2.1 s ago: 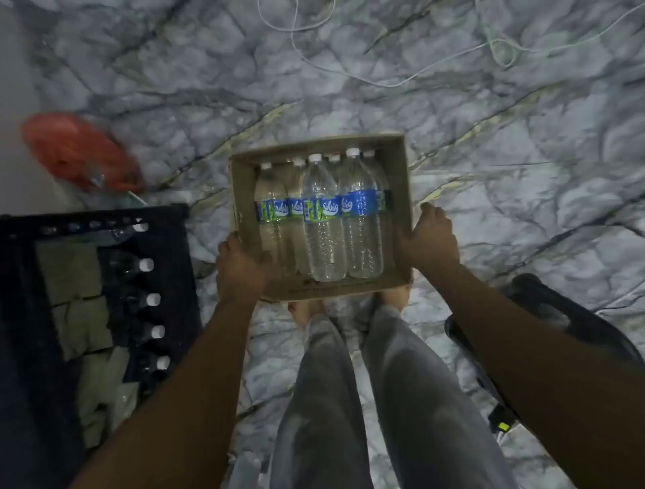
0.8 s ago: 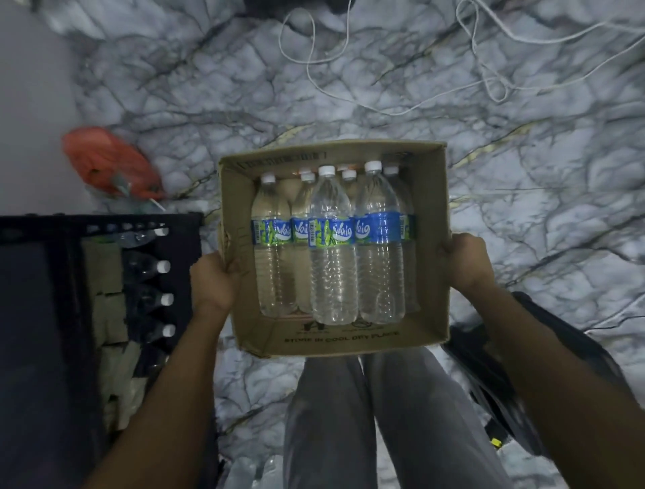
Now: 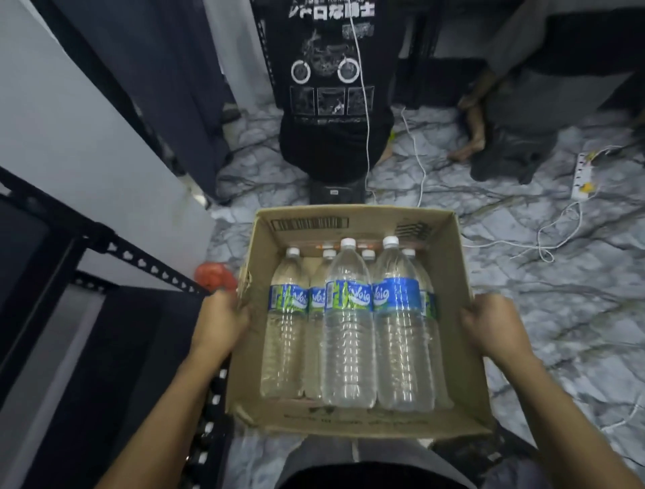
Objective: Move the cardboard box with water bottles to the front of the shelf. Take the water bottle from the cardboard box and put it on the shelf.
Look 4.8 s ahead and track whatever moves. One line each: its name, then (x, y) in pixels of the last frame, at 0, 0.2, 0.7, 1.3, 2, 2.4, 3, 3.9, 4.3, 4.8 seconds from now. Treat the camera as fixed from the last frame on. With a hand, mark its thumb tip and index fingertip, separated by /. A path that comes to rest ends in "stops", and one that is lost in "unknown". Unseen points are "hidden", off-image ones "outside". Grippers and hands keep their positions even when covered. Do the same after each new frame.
cardboard box: (358, 321) (353, 322) (311, 370) outside outside outside (272, 474) stops
water bottle with blue-green label: (349, 325) (349, 325) (349, 325) (349, 325) (349, 325) (349, 325) (349, 325) (349, 325) (287, 455) (285, 465)
water bottle with blue-green label: (400, 325) (400, 325) (400, 325) (400, 325) (400, 325) (400, 325) (400, 325) (400, 325) (283, 434) (281, 443)
left hand: (247, 305)/(244, 308) (236, 308)/(234, 313) (166, 460)/(173, 481) outside outside outside outside (295, 476)/outside (289, 447)/(280, 480) (288, 465)/(285, 479)
right hand: (468, 309)/(484, 324) (470, 310)/(485, 324) (392, 281)/(410, 293) (247, 441)/(260, 458) (252, 444)/(254, 461) (274, 420)/(280, 424) (285, 405)/(292, 407) (300, 451)/(300, 427) (286, 460)/(293, 427) (284, 461)/(291, 437)

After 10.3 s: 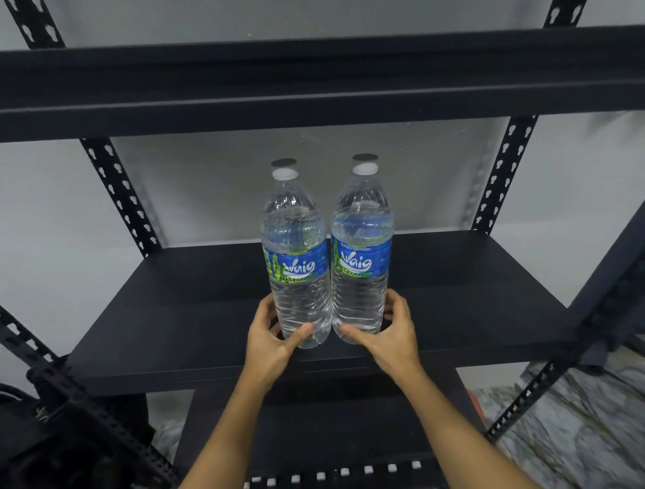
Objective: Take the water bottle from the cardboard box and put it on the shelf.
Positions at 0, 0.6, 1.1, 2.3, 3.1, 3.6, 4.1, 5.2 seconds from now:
water bottle with blue-green label: (296, 256) (299, 257) (337, 248) (461, 173) (441, 196) stops
water bottle with blue-green label: (361, 252) (363, 252) (392, 246) (485, 179) (487, 196) stops
left hand: (315, 328)/(291, 294) (314, 327)/(285, 293) (337, 320)/(315, 291) (438, 237)/(416, 222) (415, 293)/(410, 294) (371, 420)/(363, 388) outside outside
right hand: (341, 330)/(377, 291) (346, 330)/(373, 287) (370, 324)/(392, 288) (455, 243)/(466, 225) (463, 292)/(468, 299) (424, 421)/(426, 404) outside outside

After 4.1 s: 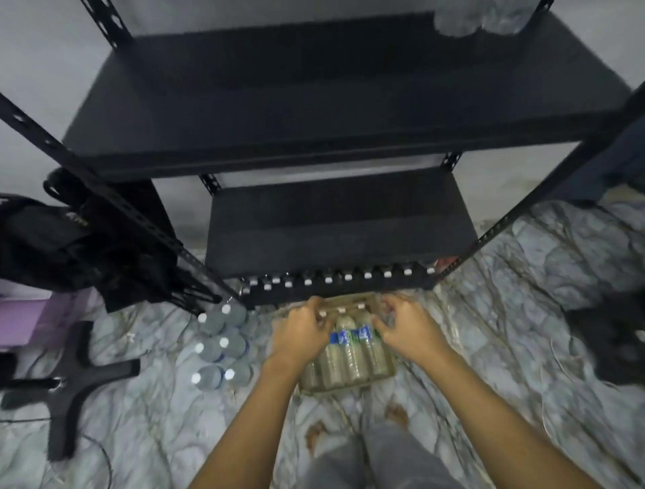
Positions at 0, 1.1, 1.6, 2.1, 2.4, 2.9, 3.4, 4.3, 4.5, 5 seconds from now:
water bottle with blue-green label: (352, 346) (350, 337) (349, 337) (348, 338) (342, 338) (337, 316) (330, 282) outside outside outside
water bottle with blue-green label: (373, 341) (369, 334) (369, 334) (367, 334) (365, 335) (365, 310) (381, 275) (421, 7) outside outside
left hand: (333, 315)/(325, 300) (359, 349)/(344, 348) (361, 341)/(346, 348) (356, 342)/(345, 350) (350, 342)/(339, 349) (347, 326)/(336, 330) (350, 317)/(332, 299) (319, 125)/(276, 68) (333, 75)/(291, 22) (338, 20)/outside
right hand: (371, 315)/(376, 302) (360, 343)/(376, 342) (357, 340)/(365, 340) (359, 339)/(365, 340) (357, 336)/(362, 338) (358, 318)/(367, 317) (365, 297)/(393, 281) (363, 86)/(446, 43) (371, 48)/(438, 6) (365, 6)/outside

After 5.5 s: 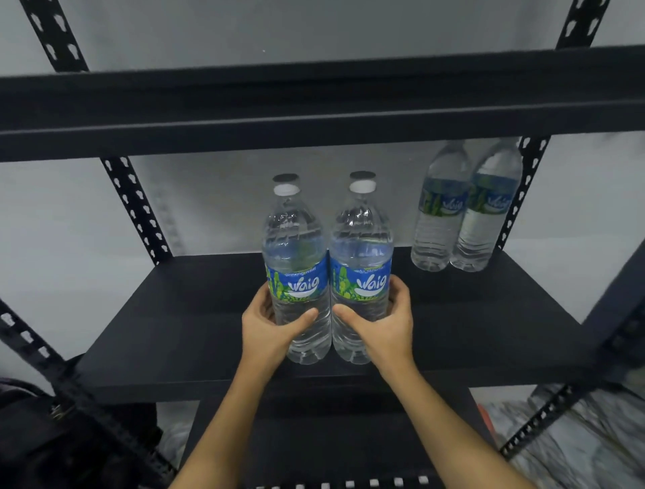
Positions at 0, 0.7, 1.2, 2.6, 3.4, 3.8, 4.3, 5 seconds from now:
water bottle with blue-green label: (297, 270) (298, 270) (297, 270) (297, 268) (297, 267) (296, 253) (299, 218) (299, 200)
water bottle with blue-green label: (361, 269) (363, 269) (360, 268) (360, 267) (360, 267) (354, 252) (345, 218) (340, 201)
left hand: (313, 317)/(292, 285) (327, 345)/(287, 305) (324, 345)/(286, 305) (320, 348)/(286, 306) (322, 344)/(287, 304) (321, 325)/(294, 294) (320, 277)/(302, 259) (317, 251)/(299, 236)
right hand: (335, 312)/(380, 274) (355, 347)/(377, 301) (348, 348)/(380, 303) (348, 347)/(378, 304) (346, 347)/(377, 304) (341, 324)/(370, 285) (339, 283)/(354, 257) (333, 256)/(347, 235)

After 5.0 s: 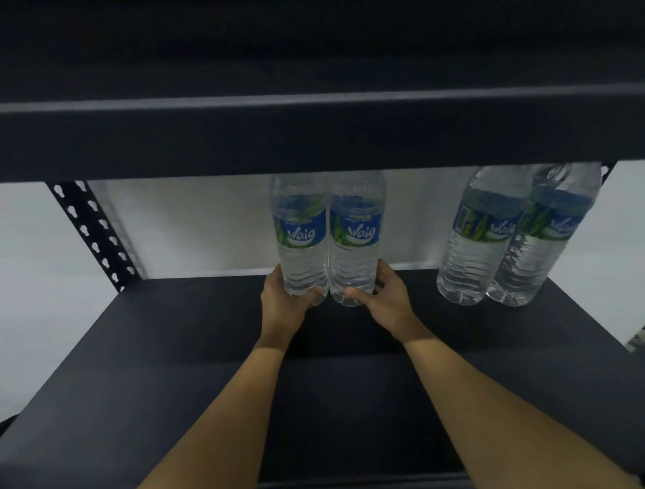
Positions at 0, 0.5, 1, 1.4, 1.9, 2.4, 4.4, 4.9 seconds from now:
left hand: (324, 286)/(300, 265) (326, 293)/(297, 268) (324, 342)/(295, 312) (313, 446)/(290, 394) outside outside outside unknown
right hand: (345, 293)/(362, 262) (345, 297)/(363, 262) (356, 339)/(374, 305) (351, 425)/(369, 381) outside outside outside unknown

